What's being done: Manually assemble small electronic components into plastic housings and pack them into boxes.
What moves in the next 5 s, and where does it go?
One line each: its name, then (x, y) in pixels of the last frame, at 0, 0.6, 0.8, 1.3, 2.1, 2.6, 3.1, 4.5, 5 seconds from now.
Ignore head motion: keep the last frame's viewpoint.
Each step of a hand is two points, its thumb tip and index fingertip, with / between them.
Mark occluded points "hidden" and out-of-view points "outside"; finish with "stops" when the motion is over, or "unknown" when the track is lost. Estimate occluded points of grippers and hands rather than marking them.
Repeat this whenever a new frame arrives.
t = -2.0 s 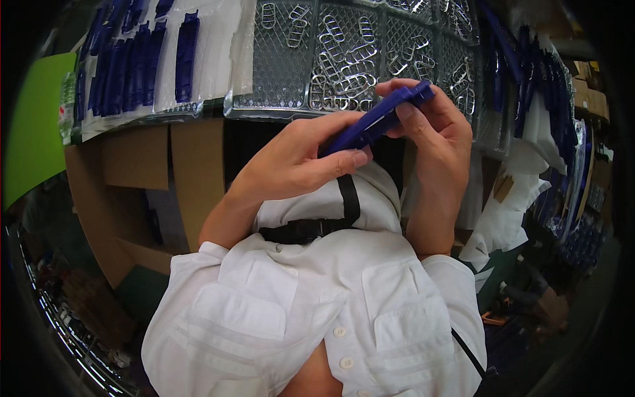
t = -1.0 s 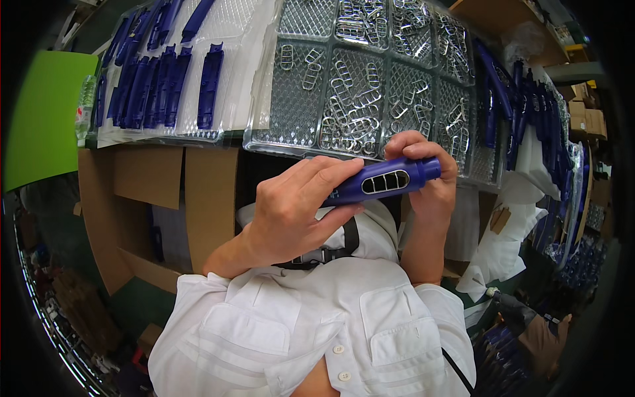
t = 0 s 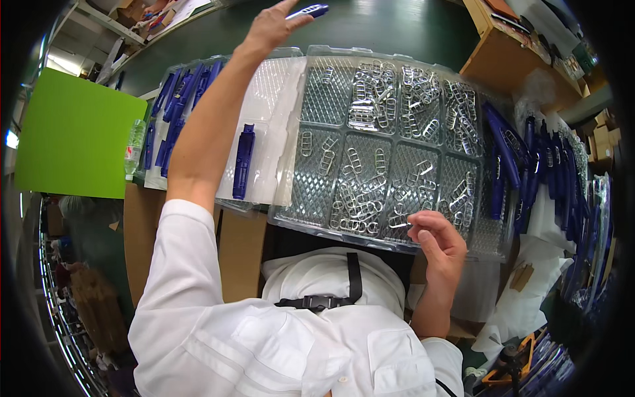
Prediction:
blue plastic housing: hidden hidden (182, 266) (190, 272) (190, 278) (208, 262) (332, 243) (348, 243) (353, 232)
chrome oval button trim: hidden (398, 108) (396, 116) (392, 140) (381, 186) (391, 192) (403, 204) (337, 251) (344, 237)
left hand: (305, 12)/outside (169, 251)/(173, 242) (181, 276)/(177, 278) (193, 274)/(187, 268) (183, 269)/(178, 272) (194, 255)/(210, 231) (321, 260)/(333, 223) (331, 259)/(342, 242) (343, 240)/(342, 245)
right hand: (420, 232)/(417, 218) (389, 108)/(394, 102) (406, 95)/(409, 91) (429, 111)/(431, 115) (390, 187)/(389, 172) (400, 196)/(403, 190) (400, 215)/(398, 192) (359, 234)/(367, 215) (348, 231)/(361, 221)

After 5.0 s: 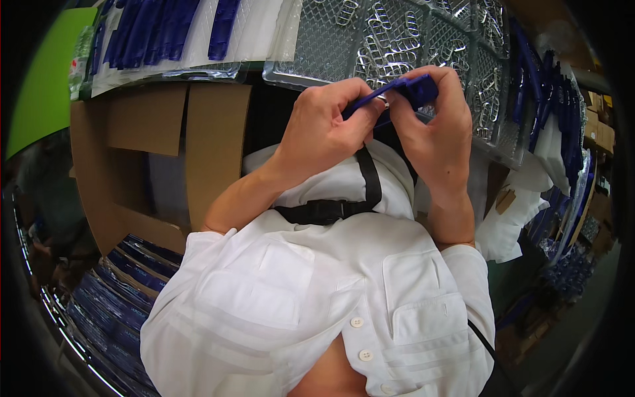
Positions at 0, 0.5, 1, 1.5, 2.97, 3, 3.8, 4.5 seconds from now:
blue plastic housing: (387, 98) (406, 141) (410, 124) hidden hidden hidden hidden hidden
blue plastic housing: hidden hidden hidden hidden (152, 184) (153, 179) (126, 207) (373, 131)
chrome oval button trim: (381, 100) (416, 138) (419, 126) hidden hidden hidden hidden hidden
chrome oval button trim: hidden hidden hidden hidden (470, 14) (479, 21) (466, 41) (387, 123)
left hand: (378, 105)/(374, 114) (360, 163)/(376, 111) (363, 145)/(381, 99) unknown
right hand: (390, 90)/(412, 77) (438, 126)/(458, 113) (438, 118)/(455, 100) (465, 109)/(479, 93) (485, 16)/(479, 5) (489, 24)/(484, 13) (476, 46)/(468, 33) (410, 116)/(417, 104)

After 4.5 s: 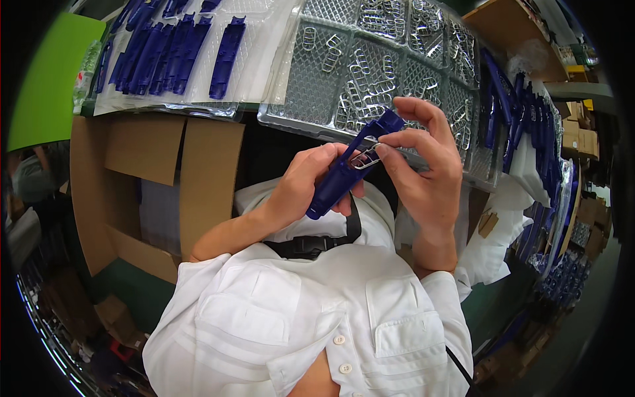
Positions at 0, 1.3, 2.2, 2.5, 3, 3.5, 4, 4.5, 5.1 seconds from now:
blue plastic housing: (353, 165) (363, 143) (373, 137) outside hidden hidden hidden hidden hidden
blue plastic housing: hidden hidden hidden hidden hidden (178, 241) (178, 241) (177, 242) (89, 243)
chrome oval button trim: (365, 157) (361, 146) (386, 135) hidden hidden hidden hidden hidden hidden
chrome oval button trim: hidden hidden hidden hidden hidden hidden (442, 36) (449, 94) (437, 96)
left hand: (328, 143)/(361, 160) (355, 151)/(353, 158) (341, 156)/(349, 114) outside (83, 145)/(74, 127) (119, 255)/(112, 261) (197, 238)/(187, 232) (194, 239)/(185, 234) (108, 217)/(118, 193)
right hand: (385, 150)/(390, 139) (370, 142)/(378, 125) (415, 140)/(435, 121) (438, 147)/(447, 137) (453, 75)/(452, 61) (424, 20)/(416, 9) (451, 35)/(449, 29) (465, 97)/(463, 86) (446, 91)/(445, 81)

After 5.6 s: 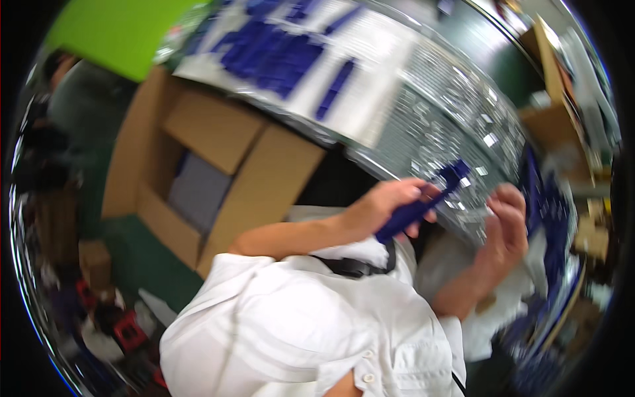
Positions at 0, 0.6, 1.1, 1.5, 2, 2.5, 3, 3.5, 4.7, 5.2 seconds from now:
blue plastic housing: (422, 202) (448, 207) (443, 207) (445, 204) (460, 223) (468, 219) (478, 36) hidden hidden hidden
chrome oval button trim: (467, 194) (438, 211) (427, 214) (431, 202) (447, 222) (451, 229) hidden hidden hidden hidden
chrome oval button trim: hidden hidden hidden hidden hidden hidden hidden hidden (509, 164) (464, 182)
left hand: (416, 188)/(435, 191) (414, 226)/(436, 212) (417, 222)/(429, 211) (429, 208)/(423, 217) (418, 238)/(435, 209) (420, 233)/(446, 204) (474, 38)/(466, 39) (203, 82)/(202, 55) (238, 192)/(232, 178) (228, 187)/(225, 180)
right hand: (486, 216)/(493, 207) (451, 208)/(456, 205) (448, 206)/(467, 190) (437, 201)/(447, 190) (451, 225)/(468, 216) (450, 226)/(469, 216) (477, 226)/(483, 221) (507, 163)/(507, 157) (520, 167)/(516, 160) (469, 185)/(474, 178)

